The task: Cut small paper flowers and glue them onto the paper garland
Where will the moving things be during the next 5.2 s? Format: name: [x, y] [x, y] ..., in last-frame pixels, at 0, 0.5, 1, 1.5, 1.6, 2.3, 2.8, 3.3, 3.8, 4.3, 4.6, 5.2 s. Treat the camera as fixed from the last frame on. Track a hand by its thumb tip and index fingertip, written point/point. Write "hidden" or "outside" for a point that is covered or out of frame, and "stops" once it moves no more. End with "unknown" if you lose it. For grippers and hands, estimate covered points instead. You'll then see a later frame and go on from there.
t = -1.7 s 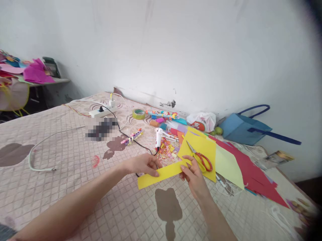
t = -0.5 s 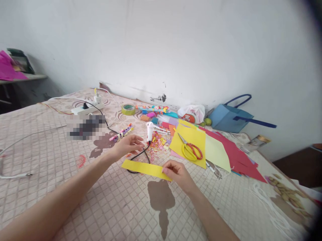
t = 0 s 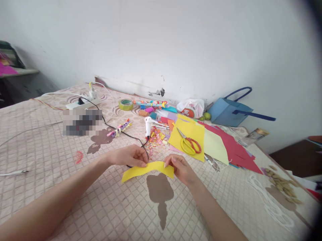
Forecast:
yellow paper strip: [149, 167] [144, 172] [169, 158] [160, 166] [158, 171] [164, 156] [162, 156] [158, 154] [153, 157] [156, 166] [155, 169] [155, 172]
left hand: [147, 166]/[148, 166] [138, 155]/[139, 152] [146, 152]/[147, 156] [154, 164]/[162, 151] [155, 161]/[159, 156] [160, 166]/[155, 167] [160, 167]/[154, 166] [158, 161]/[154, 163] [156, 160]/[152, 159] [160, 169]/[156, 160] [160, 164]/[156, 167] [159, 164]/[156, 168]
right hand: [171, 158]/[166, 168] [169, 173]/[168, 170] [185, 160]/[182, 159] [168, 175]/[160, 168] [170, 171]/[162, 166] [165, 156]/[166, 155] [163, 155]/[164, 155] [160, 158]/[161, 158] [154, 166]/[156, 167] [161, 157]/[162, 160] stops

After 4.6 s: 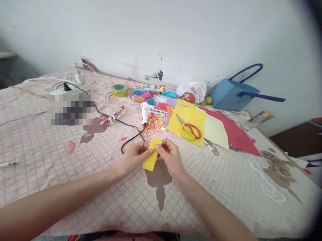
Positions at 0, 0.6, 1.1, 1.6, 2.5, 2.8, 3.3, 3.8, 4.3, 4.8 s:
yellow paper strip: [152, 156] [151, 159] [151, 160] [150, 163] [158, 152] [158, 152] [160, 149] [159, 145] [151, 139] [152, 161]
left hand: [156, 151]/[153, 154] [156, 151]/[153, 155] [155, 152]/[151, 156] [156, 152]/[151, 157] [159, 163]/[153, 162] [159, 164]/[153, 163] [157, 161]/[156, 154] [157, 157]/[153, 152] [140, 129]/[139, 135] [149, 139]/[148, 148]
right hand: [157, 145]/[158, 148] [157, 145]/[158, 148] [156, 145]/[157, 149] [155, 147]/[155, 148] [166, 139]/[166, 142] [165, 139]/[166, 142] [169, 137]/[169, 140] [172, 136]/[172, 139] [164, 143]/[166, 147] [151, 153]/[156, 158]

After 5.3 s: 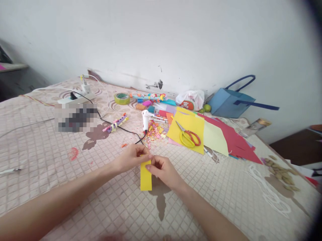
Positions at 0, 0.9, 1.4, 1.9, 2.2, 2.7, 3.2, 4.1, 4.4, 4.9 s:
yellow paper strip: [146, 175] [146, 157] [142, 151] [135, 142] [135, 140] [136, 141] [138, 144] [135, 145] stops
red and yellow scissors: [188, 136] [188, 136] [188, 132] [165, 162] [162, 172] [162, 171] [163, 170] [162, 171] stops
left hand: [154, 156]/[149, 161] [153, 156]/[150, 156] [150, 146]/[146, 152] [142, 135]/[140, 143] [141, 134]/[139, 141] [141, 135]/[139, 141] [142, 142]/[141, 149] [141, 144]/[137, 149] [141, 145]/[135, 149] [140, 147]/[136, 150]
right hand: [147, 166]/[154, 171] [171, 141]/[168, 145] [186, 134]/[192, 133] [178, 158]/[155, 170] [172, 160]/[151, 181] [171, 158]/[150, 183] [171, 155]/[152, 180] [169, 161]/[155, 183] [167, 162]/[155, 184] [168, 162]/[156, 185]

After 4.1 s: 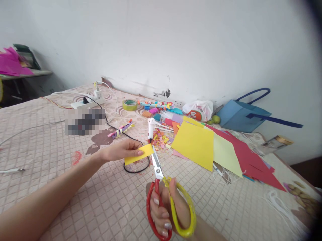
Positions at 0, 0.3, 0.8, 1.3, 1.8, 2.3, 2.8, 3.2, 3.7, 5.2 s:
yellow paper strip: [139, 155] [139, 156] [139, 157] [139, 158] [139, 154] [140, 157] [143, 166] [140, 154] [145, 164] [155, 161]
red and yellow scissors: [166, 190] [165, 192] [166, 194] [165, 194] [181, 162] [193, 153] [197, 156] stops
left hand: [144, 154]/[140, 159] [144, 156]/[138, 159] [144, 157]/[139, 161] [144, 159]/[137, 162] [147, 153]/[140, 158] [148, 154]/[141, 160] [152, 159]/[145, 168] [148, 148]/[147, 159] [152, 156]/[154, 170] [155, 162]/[151, 162]
right hand: [175, 177]/[158, 202] [172, 177]/[157, 204] [173, 178]/[158, 206] [171, 180]/[157, 207] [176, 160]/[181, 163] [196, 153]/[199, 151] [151, 156]/[151, 161] [180, 141]/[183, 145] [153, 157]/[153, 159] [159, 158]/[158, 162]

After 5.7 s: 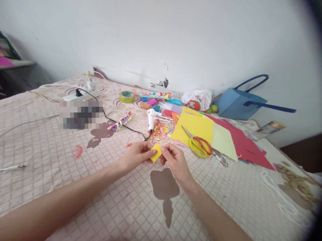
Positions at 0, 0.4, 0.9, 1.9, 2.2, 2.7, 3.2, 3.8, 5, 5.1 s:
left hand: [159, 152]/[155, 155] [160, 150]/[155, 154] [159, 151]/[153, 154] [160, 151]/[155, 156] [159, 152]/[154, 156] [161, 155]/[157, 159] [162, 155]/[157, 159] [159, 150]/[160, 160] [155, 145]/[154, 151] [155, 144]/[151, 150]
right hand: [163, 148]/[161, 155] [160, 150]/[161, 154] [167, 144]/[160, 151] [164, 145]/[159, 152] [161, 147]/[159, 153] [162, 148]/[163, 152] [164, 147]/[166, 153] [165, 146]/[168, 152] [160, 149]/[163, 155] [157, 153]/[161, 158]

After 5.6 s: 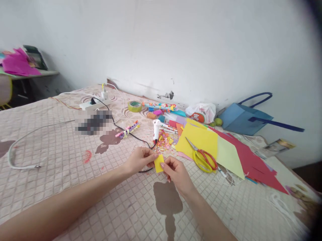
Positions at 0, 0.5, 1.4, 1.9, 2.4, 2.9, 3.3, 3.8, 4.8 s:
yellow paper strip: [159, 163] [159, 163] [156, 169] [158, 162] [157, 158] [159, 165] [158, 155] [149, 140] [149, 140]
red and yellow scissors: [201, 157] [201, 157] [201, 157] [201, 156] [207, 152] [181, 162] [182, 161] [168, 183] [168, 182]
left hand: [162, 155]/[157, 162] [162, 159]/[157, 163] [163, 159]/[158, 165] [163, 163]/[157, 165] [162, 159]/[158, 162] [165, 167]/[159, 170] [161, 153]/[156, 157] [149, 139]/[149, 141] [148, 139]/[150, 141]
right hand: [161, 163]/[165, 169] [167, 157]/[164, 167] [162, 163]/[164, 168] [202, 155]/[208, 155] [205, 153]/[206, 154] [166, 166]/[170, 164] [171, 161]/[169, 165] [172, 171]/[155, 193] [174, 168]/[155, 193]

